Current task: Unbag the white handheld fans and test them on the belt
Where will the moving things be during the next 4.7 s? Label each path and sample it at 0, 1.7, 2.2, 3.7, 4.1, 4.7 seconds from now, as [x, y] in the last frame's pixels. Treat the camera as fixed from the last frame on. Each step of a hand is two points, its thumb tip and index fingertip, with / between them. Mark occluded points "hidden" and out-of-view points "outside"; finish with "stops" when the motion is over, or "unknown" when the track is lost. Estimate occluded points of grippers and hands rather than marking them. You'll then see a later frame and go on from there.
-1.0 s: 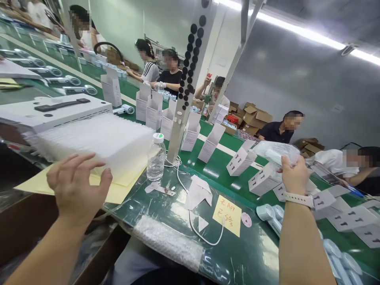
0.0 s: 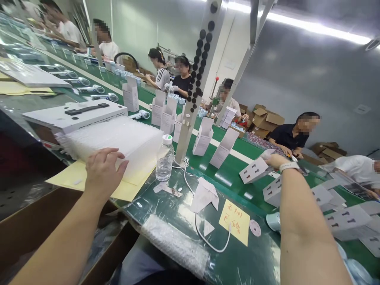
pale blue handheld fan: [274, 222] [204, 210] [196, 217] [213, 218] [205, 204] hidden
clear bubble bag: hidden [167, 192] [167, 189] [202, 239] [202, 207] hidden
left hand: [128, 158]/[122, 158] [196, 207]/[198, 198] [190, 200]/[199, 191] [215, 193]/[221, 179] [209, 181]/[212, 168] [229, 219]/[238, 213]
right hand: [263, 150]/[268, 147] [206, 230]/[209, 218] [203, 233]/[205, 216] [222, 205]/[223, 195] [214, 206]/[218, 211] [219, 211]/[215, 211]

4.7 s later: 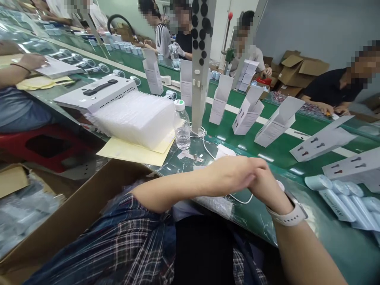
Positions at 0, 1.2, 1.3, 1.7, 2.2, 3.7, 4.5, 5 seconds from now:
pale blue handheld fan: [330, 196] hidden hidden hidden [324, 193] [240, 180] [295, 140] [322, 120]
clear bubble bag: hidden [157, 117] [155, 117] [159, 133] [199, 152] [220, 144] [284, 129] [323, 120]
left hand: [253, 176]/[263, 171] [144, 123]/[141, 126] [141, 121]/[136, 124] [169, 131]/[171, 128] [219, 177]/[220, 180] [227, 171]/[245, 166] unknown

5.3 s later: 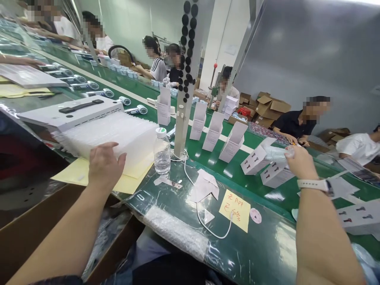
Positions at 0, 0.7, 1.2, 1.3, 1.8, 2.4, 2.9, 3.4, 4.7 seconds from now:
pale blue handheld fan: [316, 229] [316, 229] [309, 226] [302, 225] [206, 207] [215, 201] [253, 167] [282, 141] hidden
clear bubble bag: hidden [155, 163] [182, 179] [184, 182] [181, 182] [208, 184] [253, 159] [284, 141] hidden
left hand: [126, 152]/[121, 147] [166, 156]/[160, 157] [201, 202]/[205, 205] [203, 206]/[208, 207] [202, 192]/[205, 187] [207, 200]/[227, 190] [235, 230]/[252, 228] [131, 157]/[127, 149] [117, 144]/[113, 145]
right hand: [282, 150]/[283, 148] [269, 146]/[273, 148] [307, 231]/[317, 234] [295, 233]/[306, 233] [207, 223]/[213, 209] [220, 212]/[217, 204] [222, 210]/[220, 199] [285, 140]/[303, 140] [262, 144]/[272, 147]

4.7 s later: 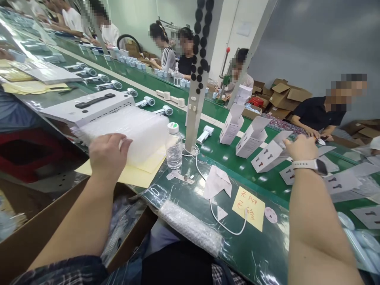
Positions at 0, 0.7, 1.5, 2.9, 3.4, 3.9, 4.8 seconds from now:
pale blue handheld fan: hidden hidden [215, 201] [226, 196] [236, 188] [262, 173] [306, 147]
clear bubble bag: [142, 141] [179, 180] [178, 180] [206, 185] [245, 198] [222, 253] [306, 147]
left hand: [130, 140]/[126, 141] [211, 198]/[211, 200] [201, 182]/[204, 168] [230, 187]/[246, 175] [242, 179]/[244, 162] [260, 242]/[283, 251] [147, 149]/[144, 142]

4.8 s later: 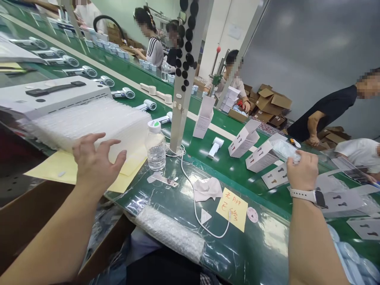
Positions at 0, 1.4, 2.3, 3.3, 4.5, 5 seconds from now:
pale blue handheld fan: [286, 150] [288, 149] [293, 150] [294, 158] hidden hidden
pale blue handheld fan: hidden hidden hidden hidden [337, 237] [308, 241]
clear bubble bag: [286, 150] [288, 149] [293, 150] [294, 158] hidden hidden
left hand: [123, 149]/[121, 141] [279, 160]/[279, 152] [280, 159]/[280, 151] [287, 161]/[284, 155] unknown
right hand: [290, 158]/[294, 152] [286, 145]/[289, 143] [286, 145]/[289, 145] [296, 155]/[298, 152] [326, 236]/[330, 236] [296, 248]/[299, 252]

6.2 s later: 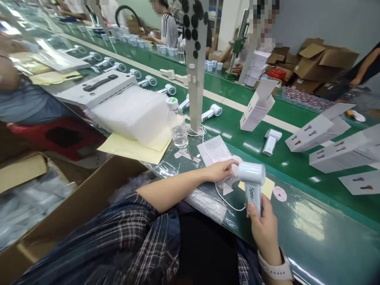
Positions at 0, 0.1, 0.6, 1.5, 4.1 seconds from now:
pale blue handheld fan: [252, 184] [240, 182] [250, 184] [296, 197] hidden
clear bubble bag: [216, 154] [212, 154] [232, 150] [296, 197] hidden
left hand: [233, 173]/[240, 167] [228, 166]/[234, 159] [231, 182]/[255, 182] [280, 206]/[304, 207] [134, 125]/[135, 127]
right hand: [252, 202]/[253, 194] [241, 198]/[245, 190] [246, 190]/[248, 190] [306, 187]/[298, 186] [345, 132]/[354, 135]

